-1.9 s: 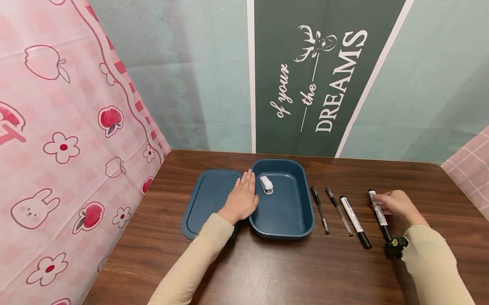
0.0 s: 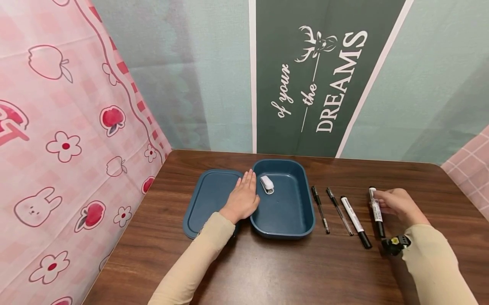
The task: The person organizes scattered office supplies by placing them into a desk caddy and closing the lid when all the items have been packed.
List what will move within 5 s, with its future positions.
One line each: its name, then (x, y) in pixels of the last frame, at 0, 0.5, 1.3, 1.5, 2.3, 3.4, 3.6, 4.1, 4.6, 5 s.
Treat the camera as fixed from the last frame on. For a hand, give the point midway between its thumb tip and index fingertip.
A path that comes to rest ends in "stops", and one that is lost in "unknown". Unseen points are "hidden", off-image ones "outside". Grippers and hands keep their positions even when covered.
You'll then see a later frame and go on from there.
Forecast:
white marker with black cap: (377, 213) (375, 211) (364, 204) (360, 203) (350, 199) (332, 193) (330, 192) (326, 191) (319, 189) (310, 187)
right hand: (382, 200) (379, 198) (367, 190) (362, 190) (352, 187) (335, 181) (331, 179) (328, 179) (321, 177) (311, 175)

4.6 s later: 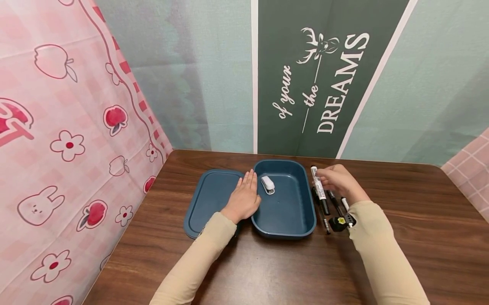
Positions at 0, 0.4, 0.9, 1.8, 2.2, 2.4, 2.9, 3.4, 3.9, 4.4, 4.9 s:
white marker with black cap: (320, 190) (311, 188) (299, 185) (272, 194) (264, 206) (263, 208) (263, 209) stops
right hand: (322, 177) (312, 175) (300, 173) (274, 183) (269, 195) (268, 197) (267, 198) (267, 197) (269, 197) (272, 192) (277, 179)

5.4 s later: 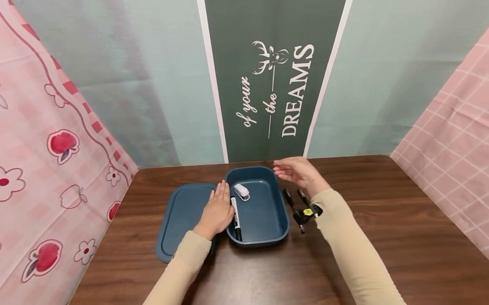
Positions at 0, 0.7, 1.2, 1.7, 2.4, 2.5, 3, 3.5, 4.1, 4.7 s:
right hand: (279, 165) (315, 176) (324, 193) (325, 203) (325, 207) (325, 207) (325, 206) (325, 207) (328, 205) (328, 202)

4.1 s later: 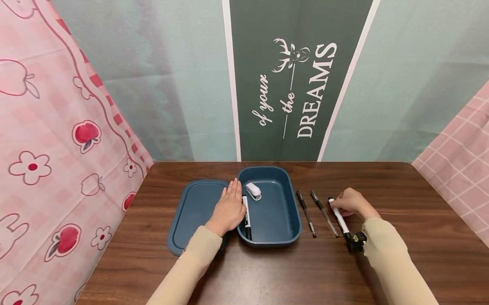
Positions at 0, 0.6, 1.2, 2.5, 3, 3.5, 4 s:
white marker with black cap: (342, 222) (341, 222) (339, 219) (334, 212) (330, 210) (326, 207) (319, 206)
right hand: (343, 210) (344, 207) (342, 204) (335, 197) (331, 194) (326, 192) (317, 192)

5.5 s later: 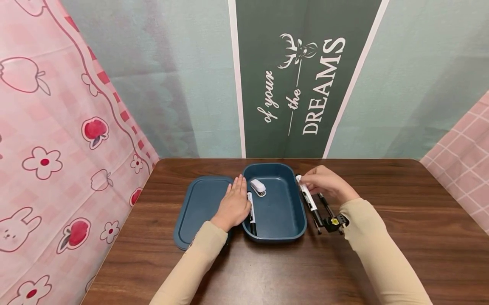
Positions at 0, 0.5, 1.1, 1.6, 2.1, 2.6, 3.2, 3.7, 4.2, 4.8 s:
white marker with black cap: (309, 201) (298, 201) (283, 202) (278, 203) (265, 214) (263, 215) stops
right hand: (307, 186) (296, 185) (281, 188) (276, 189) (266, 201) (264, 203) stops

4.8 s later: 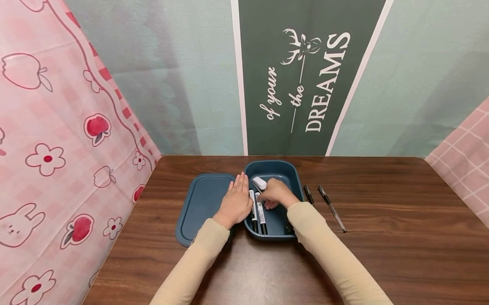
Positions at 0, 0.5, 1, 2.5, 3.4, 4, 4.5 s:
right hand: (265, 203) (266, 200) (266, 193) (303, 166) (322, 175) (331, 196) (331, 199)

